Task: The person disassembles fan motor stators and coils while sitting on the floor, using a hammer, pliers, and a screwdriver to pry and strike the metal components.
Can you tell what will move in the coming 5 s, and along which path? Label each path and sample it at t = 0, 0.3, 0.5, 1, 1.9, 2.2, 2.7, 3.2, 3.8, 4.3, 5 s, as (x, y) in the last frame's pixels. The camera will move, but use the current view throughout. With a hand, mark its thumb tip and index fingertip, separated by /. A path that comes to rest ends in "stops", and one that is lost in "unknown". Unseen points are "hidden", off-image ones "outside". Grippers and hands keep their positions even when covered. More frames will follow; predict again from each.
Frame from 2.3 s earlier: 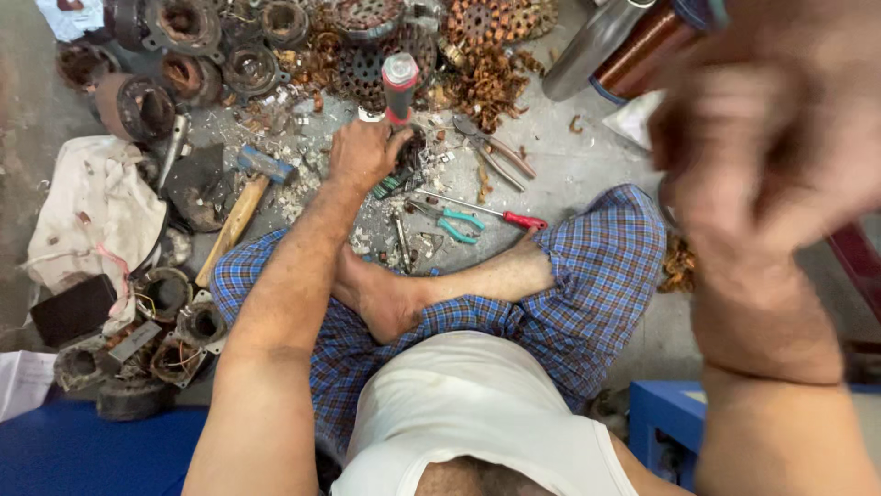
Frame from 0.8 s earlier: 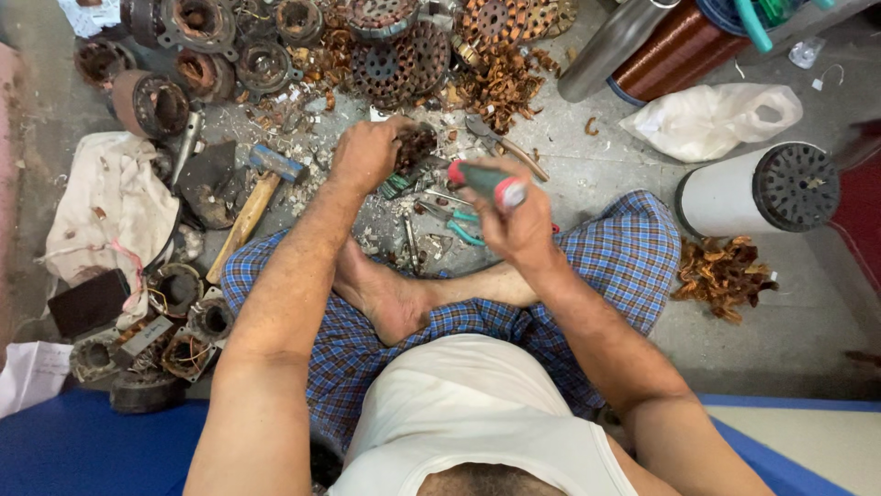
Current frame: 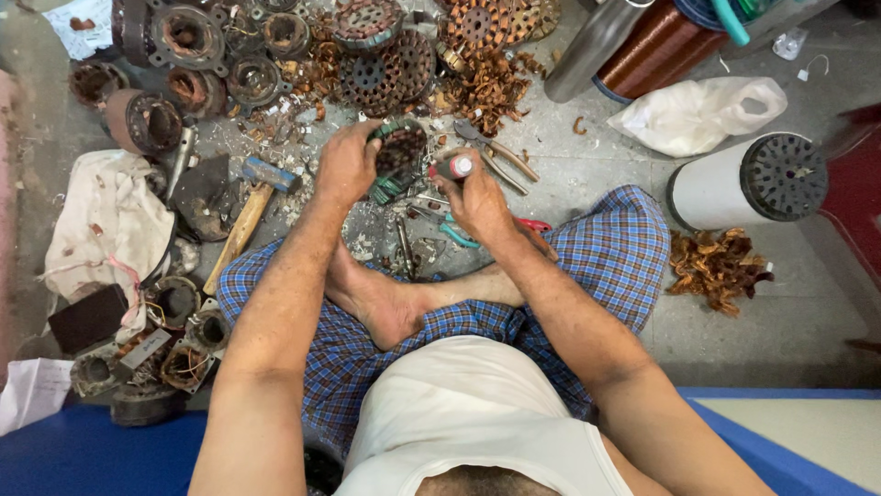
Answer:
red and grey handled screwdriver: (443, 168) (444, 156) (438, 120) (423, 104) (418, 107) (412, 104) (390, 105) (397, 115) (400, 108) (392, 108) (390, 109)
hammer with dark brown wooden handle: (520, 230) (520, 230) (520, 230) (520, 230) (520, 230) (520, 230) (520, 230) (488, 100) (450, 83) (444, 114) (487, 152)
left hand: (379, 145)/(380, 123) (382, 153)/(388, 125) (382, 152)/(391, 127) (376, 155)/(390, 126) (380, 154)/(390, 127) (392, 147)/(395, 122) (407, 137)/(393, 130) (407, 139)/(393, 134) (408, 131)/(395, 126) (407, 132)/(388, 126) (403, 139)/(383, 131)
right hand: (441, 178)/(453, 155) (439, 159)/(453, 134) (440, 129)/(456, 102) (425, 107)/(443, 74) (417, 111)/(441, 74) (405, 119)/(427, 78) (454, 179)/(460, 127) (520, 149)/(521, 104) (516, 147)/(446, 36) (510, 185)/(495, 119) (495, 179)/(484, 140)

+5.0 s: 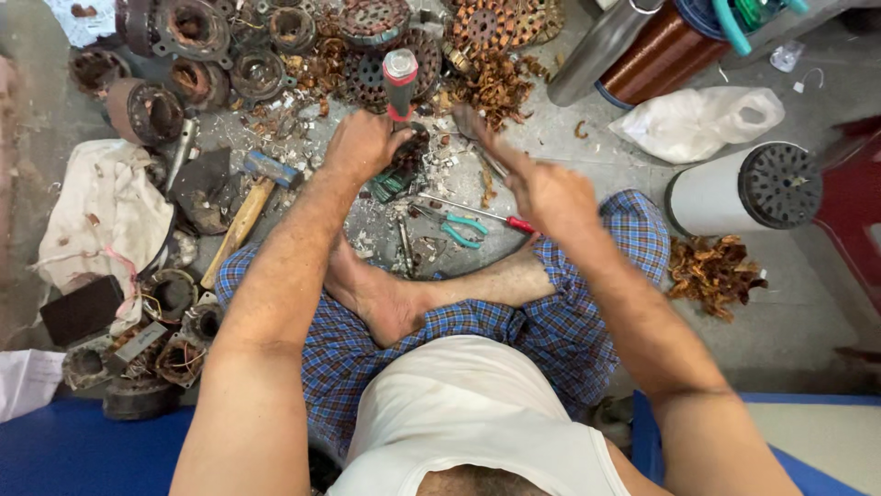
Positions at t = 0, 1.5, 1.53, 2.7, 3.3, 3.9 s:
red and grey handled screwdriver: (399, 103) (429, 99) (429, 99) (411, 96) (413, 96) (414, 105)
hammer with dark brown wooden handle: (498, 152) hidden hidden (486, 189) (621, 61) (504, 68)
left hand: (411, 134)/(391, 126) (381, 154)/(390, 128) (382, 154)/(391, 128) (419, 134)/(396, 135) stops
right hand: (505, 178)/(495, 138) (427, 105)/(447, 71) (427, 106)/(447, 70) (464, 182)/(471, 162) (577, 132)/(601, 67) (547, 154)/(558, 99)

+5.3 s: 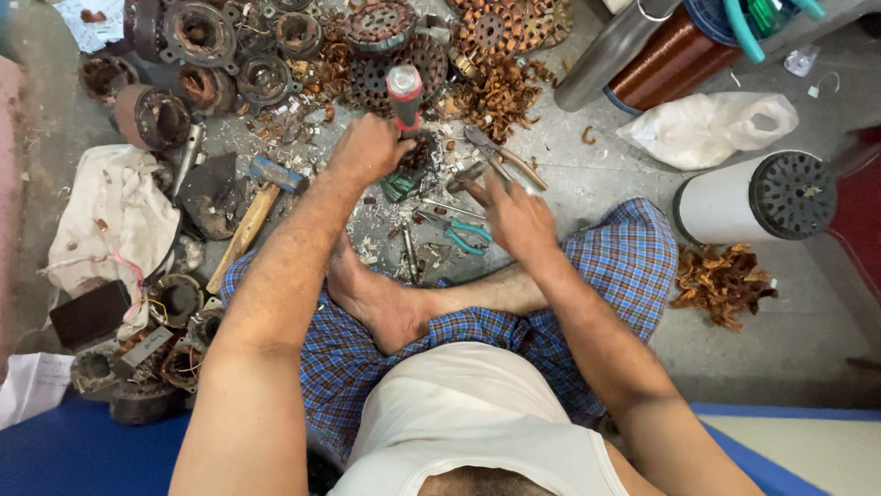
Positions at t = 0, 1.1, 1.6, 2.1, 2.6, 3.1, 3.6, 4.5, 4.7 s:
red and grey handled screwdriver: (406, 116) (451, 140) (439, 99) (434, 98) (399, 99) (401, 108) (398, 99) (402, 118) (402, 106)
hammer with dark brown wooden handle: (489, 203) hidden (486, 212) (486, 212) (490, 208) (493, 205) (488, 111) (510, 76) (729, 83)
left hand: (414, 148)/(394, 137) (388, 152)/(392, 130) (385, 156)/(396, 131) (386, 156)/(396, 131) (411, 147)/(402, 136) stops
right hand: (489, 208)/(486, 159) (435, 149)/(454, 131) (429, 100)/(459, 69) (422, 101)/(450, 73) (380, 116)/(408, 69) (509, 225)/(486, 180) (519, 174)/(523, 95) (556, 136)/(575, 49) (557, 160)/(553, 135)

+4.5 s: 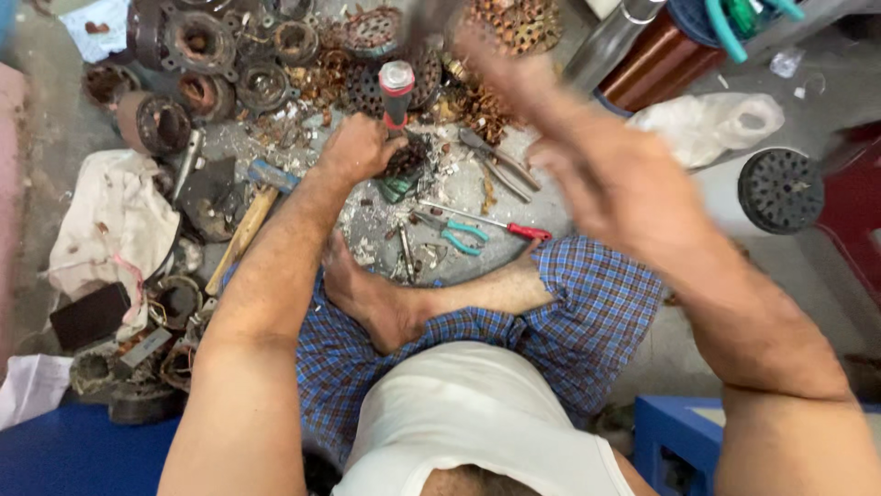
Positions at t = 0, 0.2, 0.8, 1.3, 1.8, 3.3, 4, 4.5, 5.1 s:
red and grey handled screwdriver: (395, 112) (395, 99) (333, 74) (307, 82) (372, 103) (396, 105) (392, 97) (393, 110) (451, 187)
hammer with dark brown wooden handle: (493, 62) (713, 67) (502, 170) (495, 174) (494, 177) (482, 81) (490, 114) (508, 174) (522, 222)
small green motor stator with copper coils: (406, 160) (404, 147) (396, 143) (395, 144) (400, 144) (410, 149) (409, 144) (400, 154) (404, 144)
left hand: (403, 139)/(377, 138) (403, 139)/(382, 139) (385, 118)/(381, 117) (375, 114)/(378, 113) (397, 131)/(388, 124) (409, 130)/(386, 128) (407, 134)/(387, 124) (396, 142)/(389, 133) (395, 141)/(409, 121)
right hand: (542, 124)/(556, 33) (546, 149)/(541, 123) (514, 198)/(500, 166) (518, 202)/(486, 163) (514, 203)/(493, 167) (531, 159)/(512, 127) (518, 170)/(508, 112) (414, 150)/(439, 67) (443, 212)/(456, 186)

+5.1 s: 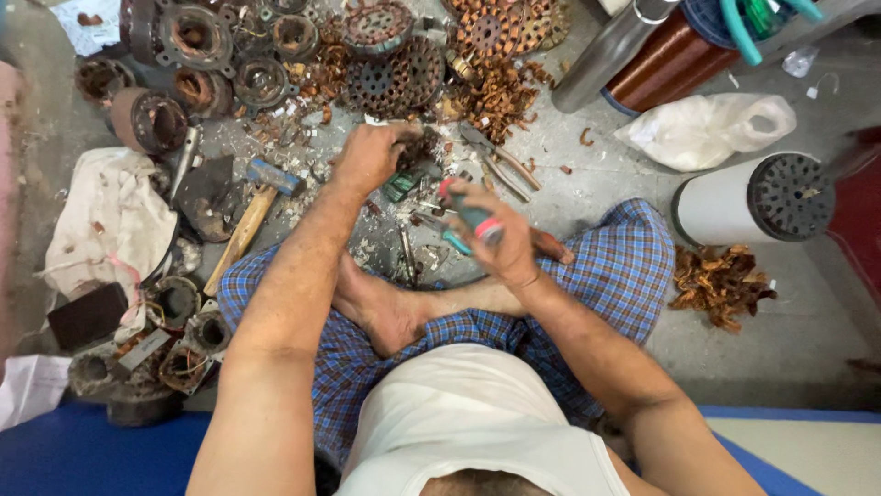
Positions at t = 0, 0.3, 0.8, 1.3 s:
red and grey handled screwdriver: (458, 197) (461, 184) (460, 175) (435, 127)
left hand: (402, 148)/(417, 129) (407, 151)/(416, 114) (387, 152)/(389, 136) (393, 155)/(396, 128)
right hand: (450, 222)/(464, 196) (451, 196)/(465, 170) (448, 183)/(464, 160) (425, 134)/(447, 99)

